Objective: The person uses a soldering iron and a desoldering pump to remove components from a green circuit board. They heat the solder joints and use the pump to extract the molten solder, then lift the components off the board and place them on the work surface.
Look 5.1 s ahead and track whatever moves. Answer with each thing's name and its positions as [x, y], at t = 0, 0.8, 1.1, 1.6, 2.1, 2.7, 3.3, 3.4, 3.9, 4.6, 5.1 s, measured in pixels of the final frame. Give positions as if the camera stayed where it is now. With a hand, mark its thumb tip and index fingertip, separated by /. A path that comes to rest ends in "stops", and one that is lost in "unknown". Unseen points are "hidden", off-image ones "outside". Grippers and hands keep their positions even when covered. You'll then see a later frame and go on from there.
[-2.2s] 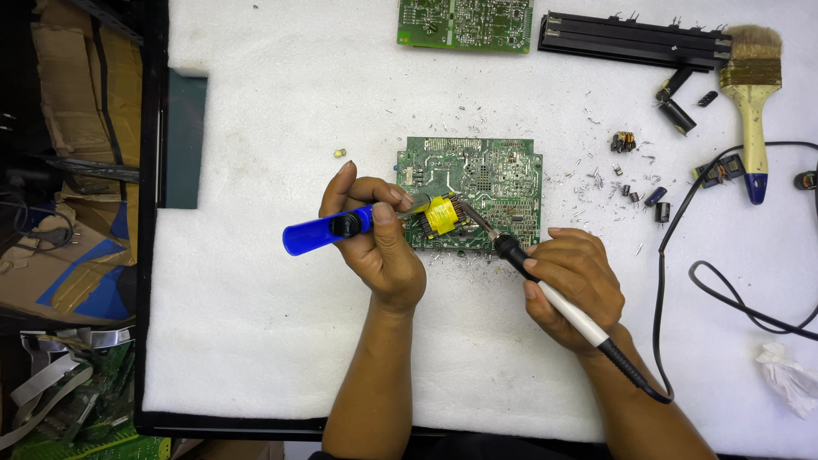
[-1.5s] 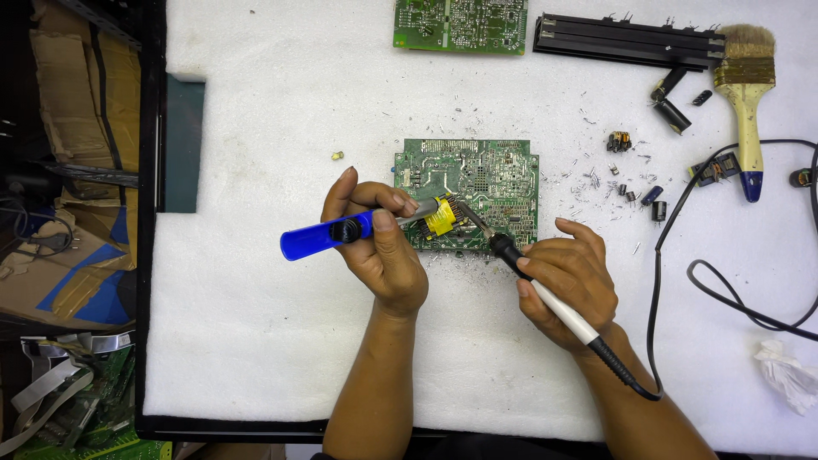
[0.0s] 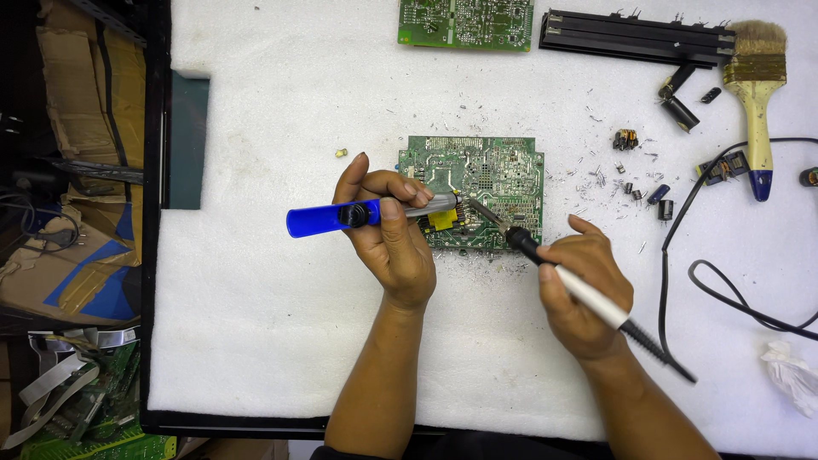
blue and silver desoldering pump: [376, 212] [369, 214] [371, 213] [376, 213] [379, 210] [513, 227] [333, 187] [343, 186] [346, 185] [355, 184] [384, 189]
black and white soldering iron: [560, 273] [586, 239] [586, 240] [587, 241] [588, 243] [603, 241] [580, 243] [575, 240] [570, 238] stops
left hand: [385, 200]/[358, 159] [376, 201]/[350, 162] [378, 201]/[352, 161] [382, 200]/[359, 159] [389, 198]/[366, 157] [535, 219]/[535, 170] [327, 175]/[315, 134] [338, 172]/[325, 134] [340, 172]/[324, 132] [354, 171]/[336, 130] [397, 177]/[377, 132]
right hand: [546, 265]/[539, 253] [578, 228]/[566, 226] [577, 229]/[566, 227] [578, 230]/[567, 227] [577, 232]/[567, 228] [595, 228]/[586, 223] [572, 235]/[562, 227] [566, 235]/[557, 226] [562, 231]/[551, 221] stops

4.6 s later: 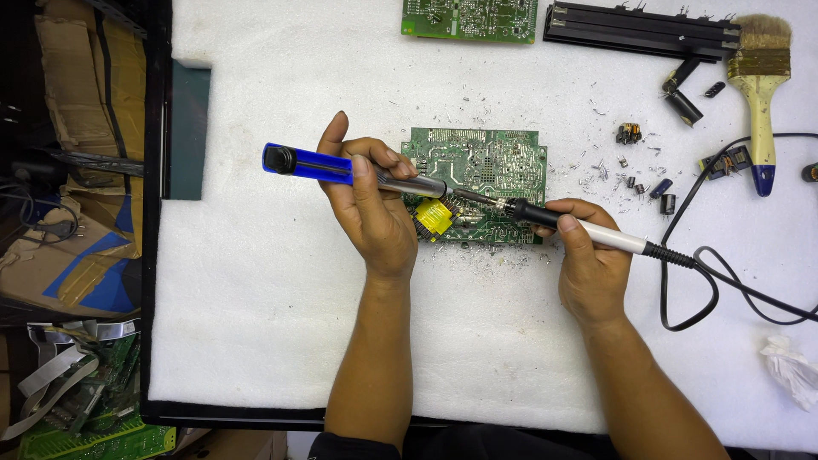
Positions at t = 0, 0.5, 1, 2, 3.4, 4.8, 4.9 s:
blue and silver desoldering pump: [358, 174] [388, 178] [386, 184] [309, 191] [345, 178] [361, 191] [361, 191]
black and white soldering iron: [571, 226] [572, 226] [580, 224] [490, 203] [519, 217] [519, 232] [518, 232]
yellow transformer: [433, 217] [433, 217] [433, 217] [429, 199] [454, 208] [480, 212] [479, 211]
left hand: [358, 160]/[339, 118] [401, 166]/[381, 121] [396, 168]/[374, 126] [256, 189]/[272, 162] [308, 164]/[320, 144] [325, 178]/[334, 157] [324, 177]/[335, 156]
right hand: [562, 217]/[550, 209] [562, 218]/[550, 209] [574, 215]/[561, 205] [438, 218]/[472, 172] [474, 214]/[503, 192] [480, 228]/[502, 215] [479, 229]/[500, 215]

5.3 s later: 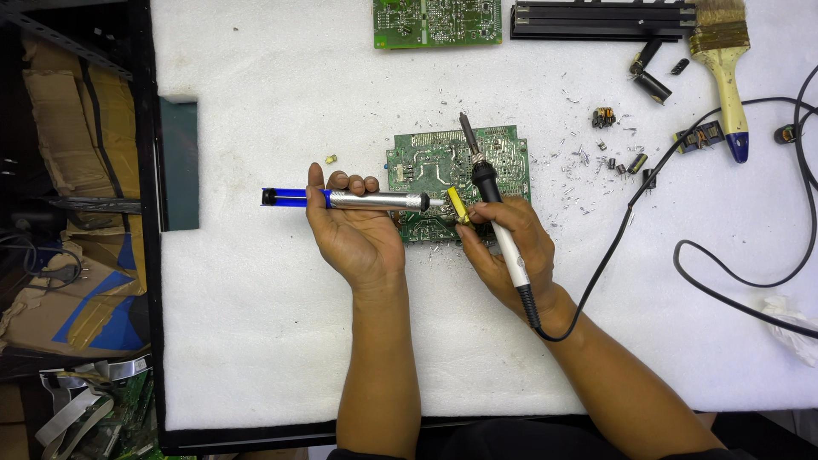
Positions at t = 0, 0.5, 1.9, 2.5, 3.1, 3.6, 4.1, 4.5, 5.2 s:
blue and silver desoldering pump: [348, 201] [327, 206] [324, 214] [325, 215] [327, 215] [330, 214] [335, 210] [347, 208] [357, 206]
black and white soldering iron: [498, 222] [490, 229] [592, 214] [576, 229] [577, 228] [579, 229] [580, 235] [579, 229] [582, 228]
yellow transformer: [458, 206] [452, 210] [453, 222] stops
left hand: [309, 191]/[315, 169] [298, 200]/[293, 169] [300, 207]/[289, 177] [297, 210]/[290, 179] [298, 209]/[290, 178] [298, 205]/[293, 177] [303, 201]/[302, 176] [312, 197]/[317, 176] [324, 194]/[330, 176]
right hand: [462, 223]/[477, 208] [456, 231]/[468, 214] [610, 219]/[573, 193] [588, 221]/[552, 218] [589, 221]/[552, 217] [589, 221]/[554, 218] [583, 226]/[552, 224] [583, 220]/[553, 219] [584, 218]/[556, 218]

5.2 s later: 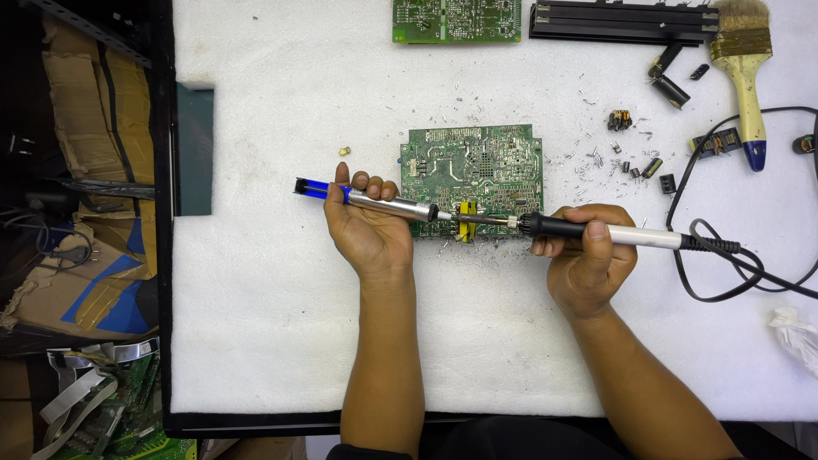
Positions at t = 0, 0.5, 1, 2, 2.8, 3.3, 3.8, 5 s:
blue and silver desoldering pump: [368, 201] [373, 200] [374, 200] [373, 199] [315, 226] [323, 217] [343, 205] [346, 196]
black and white soldering iron: [594, 231] [591, 224] [586, 215] [501, 216] [618, 162] [623, 158] [619, 145] [545, 200]
yellow transformer: [467, 221] [467, 221] [467, 221] [473, 220] [568, 165] [573, 158] [565, 146] [576, 96]
left hand: [336, 187]/[343, 169] [340, 185]/[349, 169] [341, 186]/[349, 170] [338, 186]/[344, 165] [219, 253]/[310, 239] [268, 201]/[277, 174] [295, 192]/[313, 161] [310, 193]/[310, 162]
right hand: [598, 221]/[569, 221] [595, 212]/[567, 212] [593, 204]/[567, 204] [471, 241]/[490, 199] [563, 176]/[617, 140] [568, 169]/[624, 135] [560, 157]/[618, 122] [521, 203]/[533, 178]

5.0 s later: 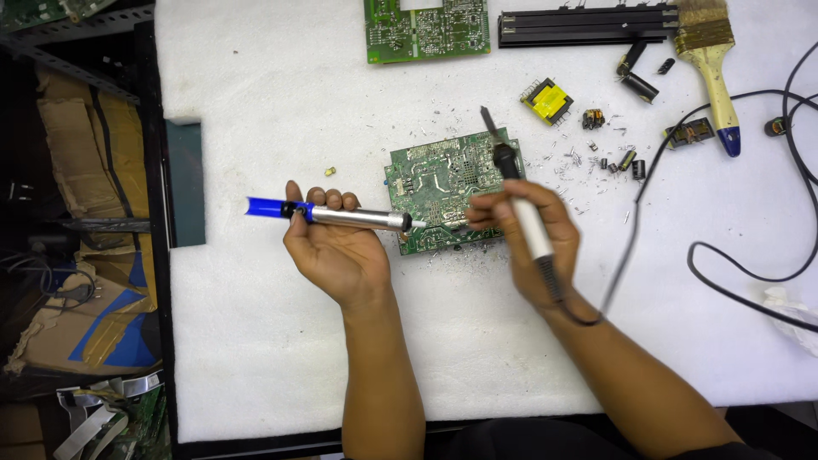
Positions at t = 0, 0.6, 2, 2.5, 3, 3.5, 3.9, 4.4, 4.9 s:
blue and silver desoldering pump: [332, 216] [346, 221] [338, 218] [311, 182] [348, 184] [357, 183] [361, 182] stops
black and white soldering iron: [521, 203] [488, 219] [501, 209] [593, 162] [599, 163] [577, 169] [572, 170] [570, 180] [584, 167]
left hand: [296, 216]/[295, 187] [310, 223]/[301, 191] [304, 219]/[295, 190] [301, 177]/[271, 151] [326, 178]/[323, 155] [344, 177]/[339, 155] [354, 177]/[345, 154] [360, 178]/[350, 155] [361, 179]/[352, 154]
right hand: [500, 208]/[508, 183] [445, 238]/[464, 208] [470, 230]/[478, 197] [615, 156]/[574, 139] [588, 158]/[572, 157] [563, 168]/[554, 171] [558, 170]/[550, 172] [554, 177]/[551, 179] [573, 163]/[566, 170]

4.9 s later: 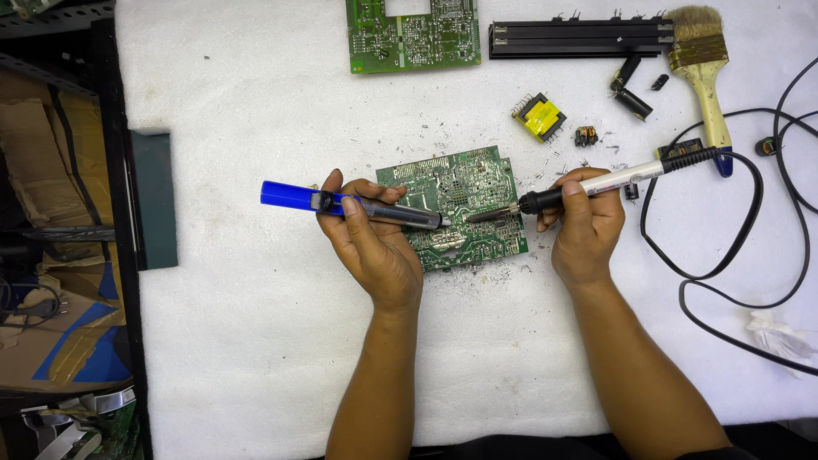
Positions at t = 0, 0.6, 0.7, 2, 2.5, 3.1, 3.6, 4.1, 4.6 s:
blue and silver desoldering pump: [354, 207] [365, 207] stops
black and white soldering iron: [582, 189] [585, 190] [583, 190] [581, 217] [579, 222] [578, 223] [579, 217] [579, 206] [577, 204]
left hand: [347, 204]/[337, 176] [359, 203]/[349, 175] stops
right hand: [570, 185]/[562, 191] [572, 184]/[564, 190] [570, 184]/[562, 190] [556, 209]/[556, 209] [554, 214]/[551, 215] [553, 219]/[551, 216] [553, 210]/[551, 210] [560, 200]/[554, 203] [558, 199]/[552, 202]

